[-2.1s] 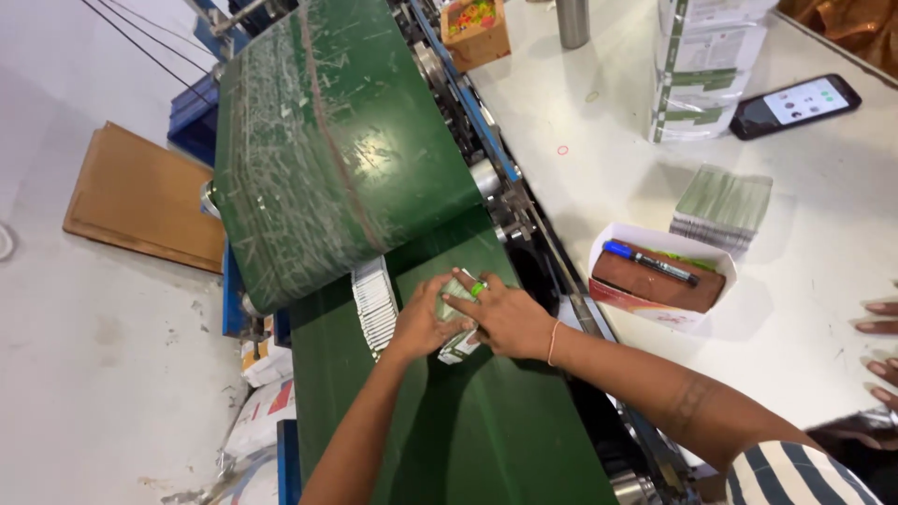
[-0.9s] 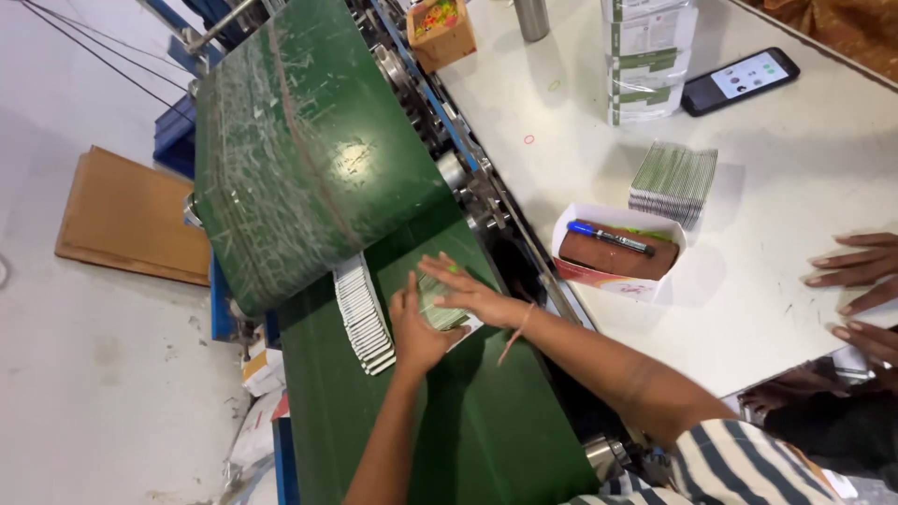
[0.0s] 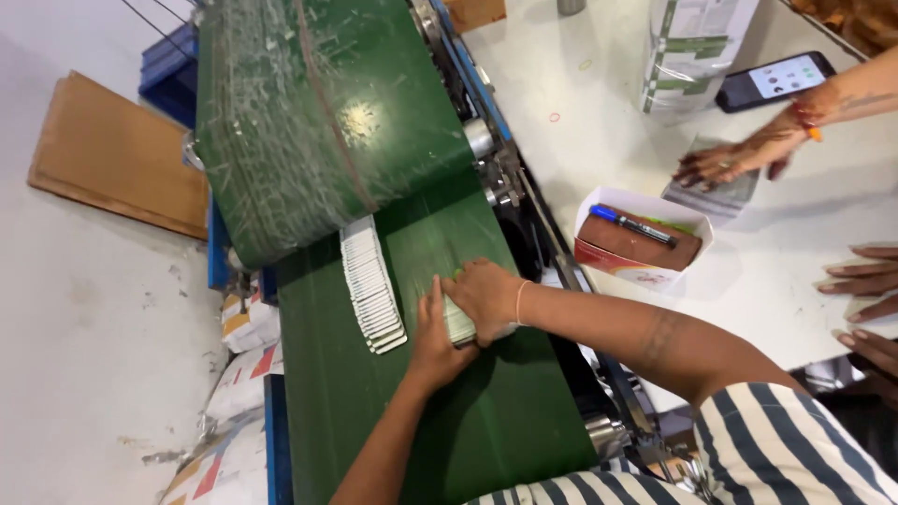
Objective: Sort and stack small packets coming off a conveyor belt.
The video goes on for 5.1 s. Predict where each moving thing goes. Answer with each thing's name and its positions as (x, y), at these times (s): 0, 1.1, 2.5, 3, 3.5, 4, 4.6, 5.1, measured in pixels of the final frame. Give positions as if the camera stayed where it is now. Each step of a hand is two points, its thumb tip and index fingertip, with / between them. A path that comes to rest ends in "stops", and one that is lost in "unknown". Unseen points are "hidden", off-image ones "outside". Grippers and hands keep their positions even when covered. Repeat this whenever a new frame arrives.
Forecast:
stack of green-and-white packets: (460, 317) (525, 423) (519, 364) (548, 354) (681, 316) (796, 266) (794, 249) (794, 231)
left hand: (481, 346)/(436, 280) (508, 399)/(519, 392) (491, 376)/(499, 309) (540, 411)/(540, 394) (501, 413)/(498, 388) (422, 402)/(412, 388) (445, 402)/(374, 380) (447, 412)/(376, 384)
right hand: (485, 342)/(455, 287) (577, 427)/(522, 417) (553, 416)/(536, 332) (566, 368)/(545, 346) (710, 327)/(715, 303) (804, 266)/(819, 267) (766, 261)/(871, 231) (757, 258)/(859, 224)

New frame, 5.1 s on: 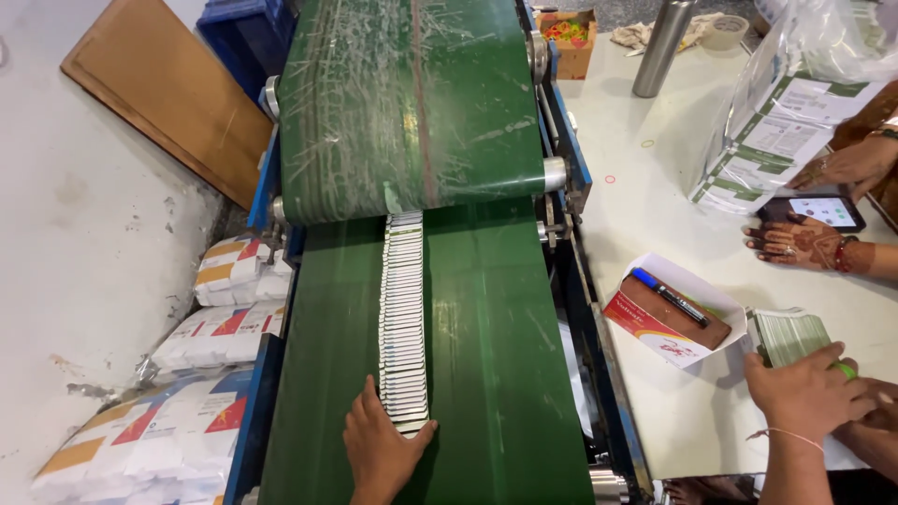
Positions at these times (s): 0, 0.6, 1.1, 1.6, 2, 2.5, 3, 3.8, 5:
stack of green-and-white packets: (793, 341) (784, 337) (777, 313) hidden hidden hidden hidden hidden hidden
stack of green-and-white packets: (404, 323) (404, 323) (408, 312) (393, 341) (385, 334) (378, 305) (390, 308) (489, 253) hidden
left hand: (431, 424)/(365, 375) (431, 434)/(365, 381) (428, 433)/(371, 391) (411, 433)/(372, 398) (390, 379)/(373, 367) (356, 285)/(375, 289) (379, 295)/(372, 295) (492, 291)/(476, 232) (503, 365)/(504, 348)
right hand: (749, 359)/(845, 352) (745, 358)/(833, 355) (528, 398)/(531, 357) (439, 438)/(440, 424) (400, 313)/(402, 275) (379, 266)/(375, 251) (388, 286)/(384, 279) (491, 296)/(507, 231) unknown

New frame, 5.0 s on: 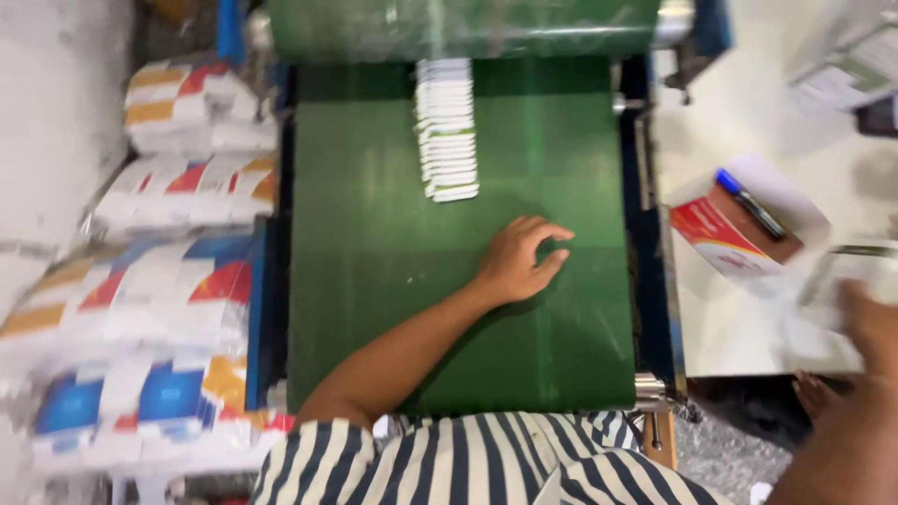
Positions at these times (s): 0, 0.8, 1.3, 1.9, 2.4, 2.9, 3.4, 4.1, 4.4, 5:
stack of green-and-white packets: hidden (867, 275) (848, 261) (848, 261) hidden hidden hidden hidden hidden hidden
stack of green-and-white packets: (448, 130) (448, 130) (448, 130) (448, 130) (448, 130) (448, 130) (448, 130) (431, 180) (431, 178) (451, 178)
left hand: (562, 254)/(566, 236) (556, 254)/(560, 241) (409, 229)/(410, 225) (358, 200)/(355, 194) (330, 219)/(325, 205) (336, 227)/(328, 207) (428, 263)/(407, 235) (444, 251)/(407, 215) (446, 256)/(406, 216) (456, 252)/(424, 222)

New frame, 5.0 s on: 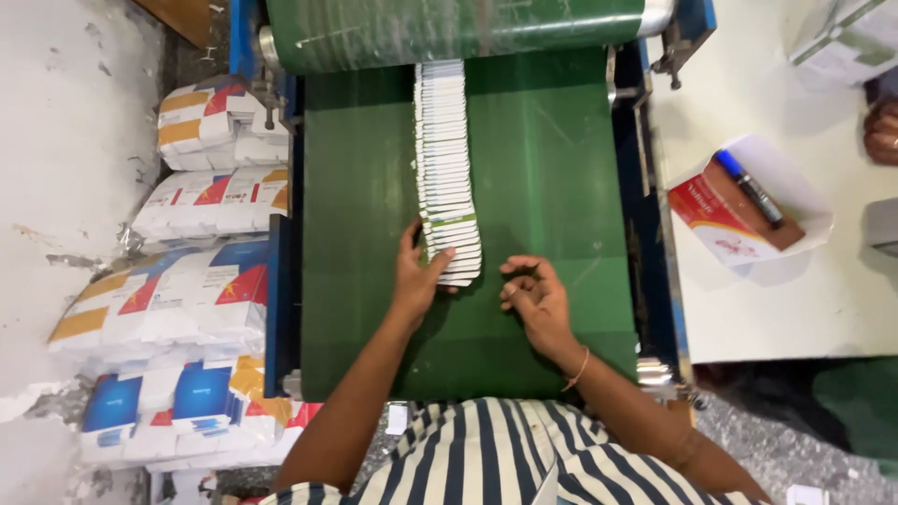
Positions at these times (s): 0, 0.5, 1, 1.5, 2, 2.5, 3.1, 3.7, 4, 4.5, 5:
stack of green-and-white packets: (446, 177) (459, 176) (414, 164) (408, 149) (413, 145) (410, 115) (524, 118) (589, 92) (590, 90) (595, 85) (578, 89)
left hand: (452, 250)/(423, 221) (449, 254)/(423, 229) (441, 263)/(404, 231) (438, 264)/(405, 228) (435, 236)/(395, 213) (401, 115)/(418, 126) (488, 199)/(490, 146) (545, 96)/(520, 48) (540, 96)/(520, 48) (538, 101)/(520, 51) (526, 98)/(521, 47)
right hand: (511, 289)/(514, 263) (523, 301)/(517, 275) (467, 251)/(483, 218) (464, 250)/(477, 224) (438, 140)/(439, 102) (418, 113)/(424, 72) (499, 193)/(527, 140) (536, 131)/(551, 107) (535, 125)/(550, 104) (547, 128)/(559, 97) (500, 145)/(558, 78)

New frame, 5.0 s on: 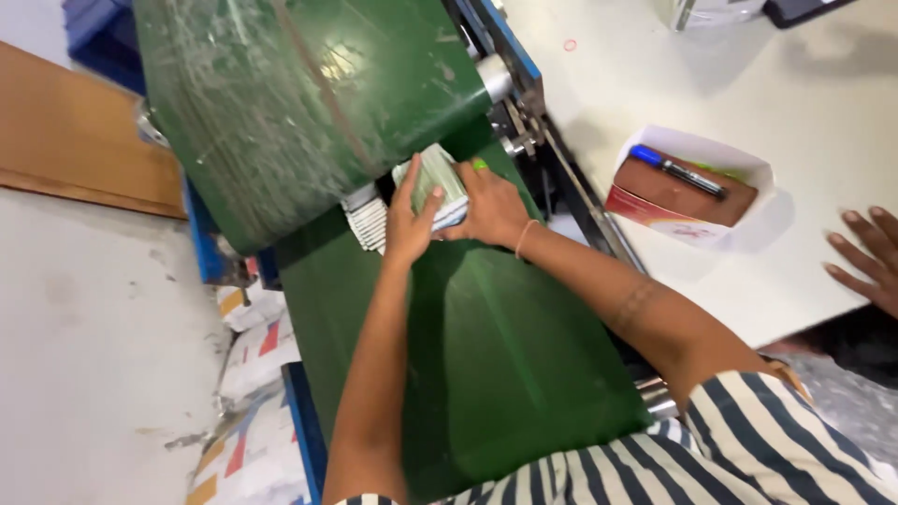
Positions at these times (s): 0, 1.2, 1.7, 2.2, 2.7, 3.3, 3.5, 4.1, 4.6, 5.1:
stack of green-and-white packets: (436, 187) hidden (804, 227) (835, 205) (823, 201) (823, 201) (823, 201) hidden hidden hidden
stack of green-and-white packets: (366, 219) (366, 219) (366, 219) (366, 219) (366, 219) (366, 219) (366, 219) (366, 219) (366, 219) (374, 248)
left hand: (441, 185)/(419, 149) (485, 260)/(481, 244) (492, 279)/(489, 266) (496, 282)/(493, 269) (481, 279)/(488, 265) (482, 286)/(491, 272) (483, 291)/(493, 276) (489, 301)/(496, 286) (417, 311)/(350, 296) (426, 307)/(353, 290)

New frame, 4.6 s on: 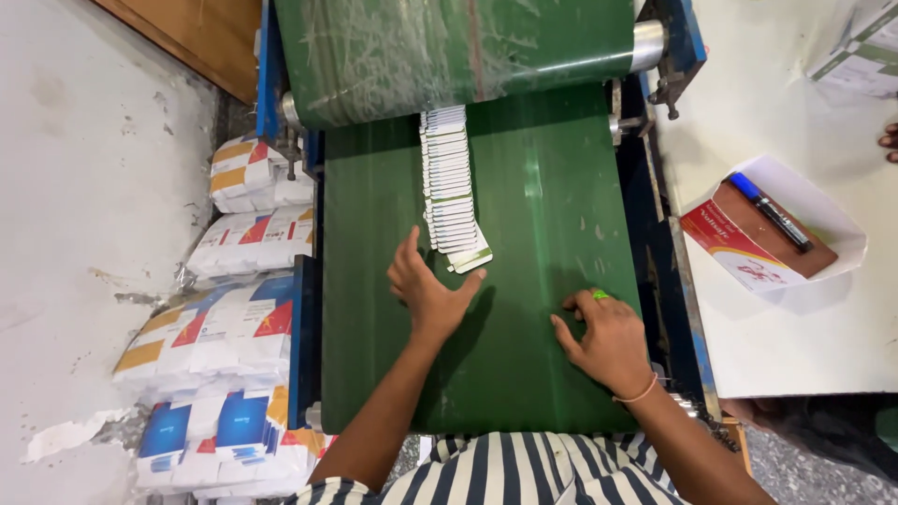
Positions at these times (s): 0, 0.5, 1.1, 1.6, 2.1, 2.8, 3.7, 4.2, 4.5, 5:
stack of green-and-white packets: (450, 189) (451, 190) (450, 190) (451, 192) (447, 198) (447, 197) (444, 197) (428, 198) (431, 166) (466, 231)
left hand: (478, 270)/(418, 231) (481, 269)/(414, 226) (472, 273)/(410, 227) (470, 277)/(417, 231) (466, 278)/(423, 240) (463, 282)/(424, 241) (453, 283)/(424, 255) (432, 243)/(411, 232) (413, 155)/(432, 163) (463, 264)/(447, 217)
right hand: (556, 319)/(572, 309) (558, 324)/(572, 314) (560, 329)/(574, 319) (496, 285)/(501, 243) (481, 281)/(489, 235) (483, 287)/(485, 247) (476, 282)/(495, 239) (433, 211)/(439, 162) (418, 157)/(425, 114) (474, 273)/(483, 219)

